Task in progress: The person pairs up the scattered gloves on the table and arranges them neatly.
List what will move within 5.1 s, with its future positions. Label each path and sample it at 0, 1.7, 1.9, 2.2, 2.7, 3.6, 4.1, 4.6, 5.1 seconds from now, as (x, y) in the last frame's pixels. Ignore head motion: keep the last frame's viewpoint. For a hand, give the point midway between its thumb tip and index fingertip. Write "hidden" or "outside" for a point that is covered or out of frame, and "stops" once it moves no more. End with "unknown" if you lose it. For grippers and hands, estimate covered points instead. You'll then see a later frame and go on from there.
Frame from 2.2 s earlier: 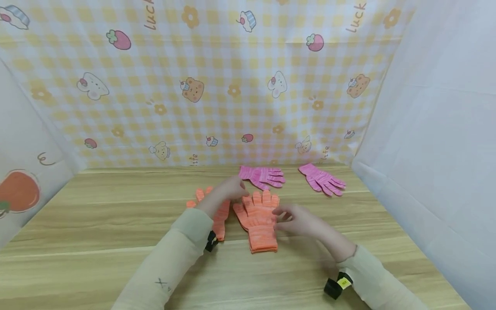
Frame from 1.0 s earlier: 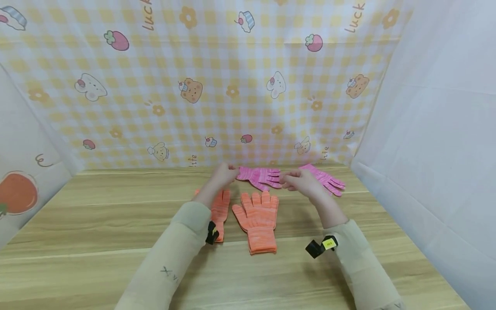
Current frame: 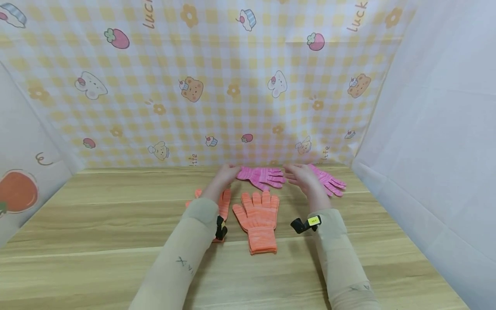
pink knit glove: (261, 177) (262, 176) (262, 176) (263, 177) (263, 176) (264, 175) (263, 175) (266, 170) (272, 166)
left hand: (237, 167) (237, 166) (237, 166) (239, 166) (243, 165) (246, 166) (248, 169) (250, 166) (256, 160)

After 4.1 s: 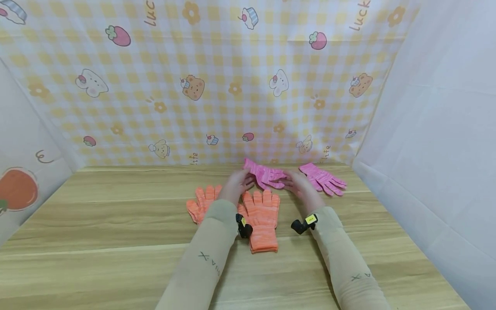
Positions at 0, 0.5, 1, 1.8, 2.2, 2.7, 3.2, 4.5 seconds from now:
pink knit glove: (264, 174) (268, 170) (273, 165) (278, 160) (281, 160) (282, 160) (282, 161) (301, 186)
left hand: (249, 168) (251, 165) (257, 160) (264, 155) (266, 154) (267, 155) (270, 158) (292, 191)
right hand: (281, 173) (283, 173) (283, 171) (290, 172) (297, 171) (294, 171) (296, 170) (299, 178)

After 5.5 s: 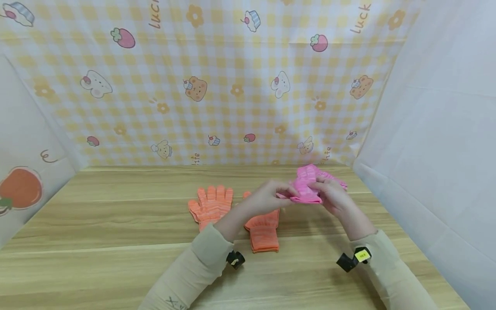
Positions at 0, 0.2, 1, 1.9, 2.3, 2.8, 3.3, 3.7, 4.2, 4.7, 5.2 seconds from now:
pink knit glove: (306, 187) (306, 187) (307, 192) (309, 202) (310, 206) (310, 210) (309, 212) (309, 216) stops
left hand: (295, 202) (294, 201) (285, 199) (293, 200) (295, 203) (294, 201) (294, 204) (291, 206) stops
right hand: (304, 182) (305, 181) (310, 178) (312, 185) (317, 194) (315, 197) (315, 201) (314, 202) (316, 201) (313, 205) (314, 207)

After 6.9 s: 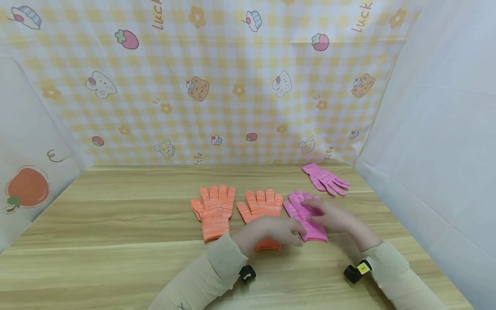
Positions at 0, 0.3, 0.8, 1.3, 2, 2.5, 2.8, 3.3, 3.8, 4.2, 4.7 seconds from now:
left hand: (303, 242) (304, 243) (303, 245) (304, 245) (304, 246) (305, 248) (306, 243) (311, 230) (312, 210) (311, 194) (309, 184)

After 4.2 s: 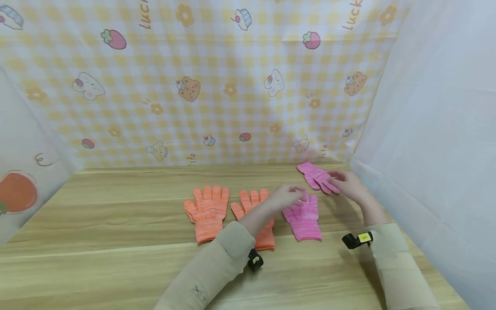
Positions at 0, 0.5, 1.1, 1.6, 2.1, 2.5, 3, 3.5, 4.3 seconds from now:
left hand: (305, 193) (303, 183) (304, 178) (304, 176) unknown
right hand: (325, 176) (339, 163) (338, 168) (334, 171) (335, 172) (336, 174) (335, 175) stops

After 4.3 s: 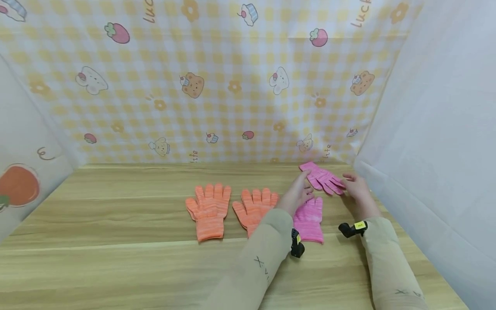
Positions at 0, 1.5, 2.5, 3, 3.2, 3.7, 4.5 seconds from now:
right hand: (342, 178) (341, 178) (334, 186) (336, 187) (339, 187) (344, 180) (348, 166)

